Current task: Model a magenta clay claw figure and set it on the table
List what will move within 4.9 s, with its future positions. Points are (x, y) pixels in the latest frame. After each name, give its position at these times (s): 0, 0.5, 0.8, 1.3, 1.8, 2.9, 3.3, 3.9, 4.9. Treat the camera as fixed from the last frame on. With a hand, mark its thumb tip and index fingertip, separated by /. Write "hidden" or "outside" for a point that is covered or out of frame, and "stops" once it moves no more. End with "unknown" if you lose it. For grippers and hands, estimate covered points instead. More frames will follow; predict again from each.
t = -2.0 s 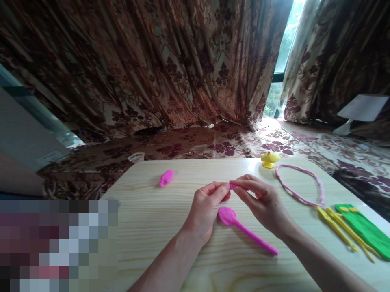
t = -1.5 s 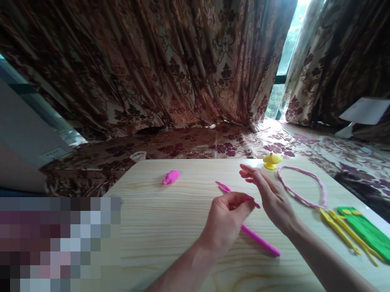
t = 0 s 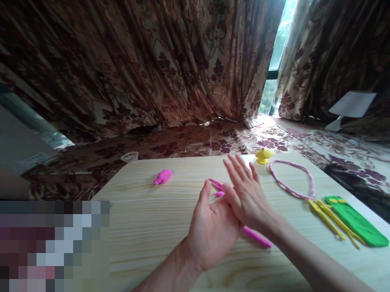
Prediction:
thin magenta clay strip: hidden (230, 194) (228, 190) (229, 188) (231, 189) (230, 188) (228, 187) (232, 185) (218, 194)
left hand: (216, 182)/(248, 184) (230, 191)/(233, 190) (227, 190)/(230, 187) (222, 186)/(226, 185) (223, 187)/(227, 186) (221, 187)/(226, 189) (221, 186)/(227, 190) (219, 185)/(227, 187) (210, 179)/(221, 178)
right hand: (224, 190)/(224, 164) (240, 175)/(232, 177) (231, 187)/(226, 187) (230, 193)/(224, 190) (231, 192)/(228, 191) (231, 192)/(225, 188) (231, 192)/(226, 192) (234, 189)/(229, 187) (224, 198)/(214, 183)

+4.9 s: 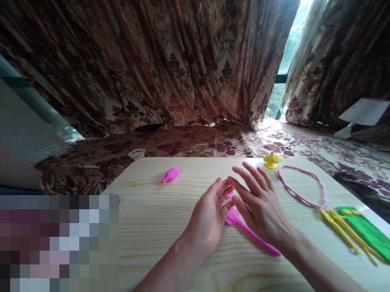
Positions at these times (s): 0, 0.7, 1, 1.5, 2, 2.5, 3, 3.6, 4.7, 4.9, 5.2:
thin magenta clay strip: (230, 195) (233, 178) (233, 177) (236, 192) (234, 192) (237, 178) (229, 179) (231, 181) (236, 179) stops
left hand: (223, 179)/(233, 179) (214, 173)/(244, 173) (218, 175)/(243, 173) (237, 191)/(239, 186) (233, 188)/(234, 187) (216, 181)/(223, 178) (225, 197)/(230, 188) (229, 201)/(231, 189) (225, 199)/(228, 181) (225, 199)/(227, 178) (224, 197)/(224, 179)
right hand: (236, 199)/(225, 183) (235, 199)/(230, 177) (235, 197)/(231, 176) (233, 205)/(230, 178) (241, 196)/(238, 191) (239, 181)/(239, 178) (234, 181)/(230, 182) (235, 184)/(232, 187) (238, 206)/(240, 174) (239, 205)/(241, 173) (247, 193)/(241, 174)

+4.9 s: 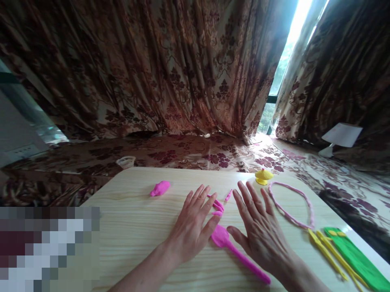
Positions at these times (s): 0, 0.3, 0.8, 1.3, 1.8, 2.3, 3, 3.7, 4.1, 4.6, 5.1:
thin magenta clay strip: (228, 196) (228, 196) (221, 200) (220, 202) (230, 210) (239, 222) (227, 225) (237, 224) (228, 215) (230, 216) (226, 194)
left hand: (216, 218)/(219, 195) (215, 216)/(217, 196) (212, 216)/(220, 207) (216, 203)/(223, 204) (228, 208)/(229, 205) (238, 218)/(239, 214) (212, 199)/(245, 209) (244, 231)/(248, 224) (226, 211)/(226, 210) (228, 214)/(229, 215) (213, 201)/(221, 200)
right hand: (230, 226)/(233, 192) (238, 213)/(234, 192) (227, 197)/(225, 202) (228, 215)/(226, 213) (236, 219)/(232, 216) (245, 202)/(236, 188) (222, 224)/(223, 191) (241, 198)/(237, 185) (234, 220)/(233, 217) (232, 220)/(228, 216) (229, 197)/(227, 199)

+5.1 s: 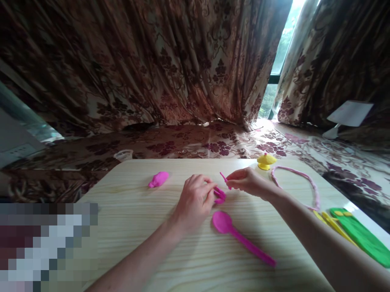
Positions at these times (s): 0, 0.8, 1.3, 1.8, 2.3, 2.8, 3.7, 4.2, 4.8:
left hand: (212, 190)/(222, 187) (221, 203)/(228, 197) (221, 205)/(228, 198) (224, 209)/(230, 200) (225, 211)/(229, 200) (218, 210)/(227, 198) (218, 203)/(224, 199) (208, 195)/(216, 192) (207, 192)/(214, 192)
right hand: (230, 184)/(228, 186) (229, 189)/(228, 192) (228, 188)/(227, 192) (226, 189)/(226, 190) (227, 189)/(227, 193) (232, 190)/(230, 193) (234, 203)/(229, 205) stops

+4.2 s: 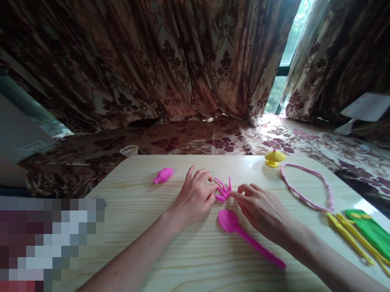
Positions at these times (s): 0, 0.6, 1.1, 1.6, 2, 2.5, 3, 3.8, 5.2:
large magenta clay lump: (163, 175) (163, 175) (165, 169) (190, 176) (231, 198) (233, 214) (229, 197) (231, 207) (168, 180)
small magenta clay piece: hidden hidden hidden hidden hidden hidden hidden (251, 209) (258, 189)
left hand: (214, 192)/(222, 189) (213, 189)/(220, 189) (175, 165)/(177, 162) (194, 178)/(194, 169) (228, 200)/(234, 186) (234, 202)/(250, 217) (221, 189)/(231, 182) (239, 208)/(241, 199) (175, 179)/(174, 174)
right hand: (243, 203)/(236, 202) (244, 203)/(235, 201) (255, 189)/(241, 183) (254, 193)/(241, 183) (247, 210)/(237, 186) (243, 220)/(232, 206) (239, 224)/(241, 204) (245, 211)/(241, 216) (261, 182)/(252, 178)

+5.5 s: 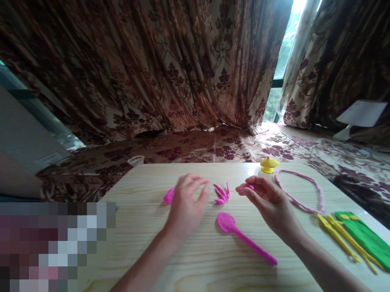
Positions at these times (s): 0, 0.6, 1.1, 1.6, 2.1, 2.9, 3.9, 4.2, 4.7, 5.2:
small magenta clay piece: (249, 187) (237, 195) (236, 196) (237, 197) (236, 197) (232, 195) (236, 200) (234, 197) hidden hidden
left hand: (208, 186)/(211, 181) (234, 195)/(237, 194) (230, 193)/(237, 194) (233, 195)/(238, 193) (231, 192)/(237, 193) (228, 192)/(233, 192) (232, 194)/(243, 196) (233, 196)/(238, 193) (212, 182)/(237, 182) (223, 190)/(251, 188)
right hand: (246, 190)/(245, 184) (241, 202)/(229, 193) (240, 204)/(234, 194) (240, 204)/(232, 195) (240, 205)/(233, 198) (241, 202)/(234, 195) (242, 200)/(232, 196) (239, 204)/(227, 193) (228, 222)/(214, 199) (233, 210)/(223, 189)

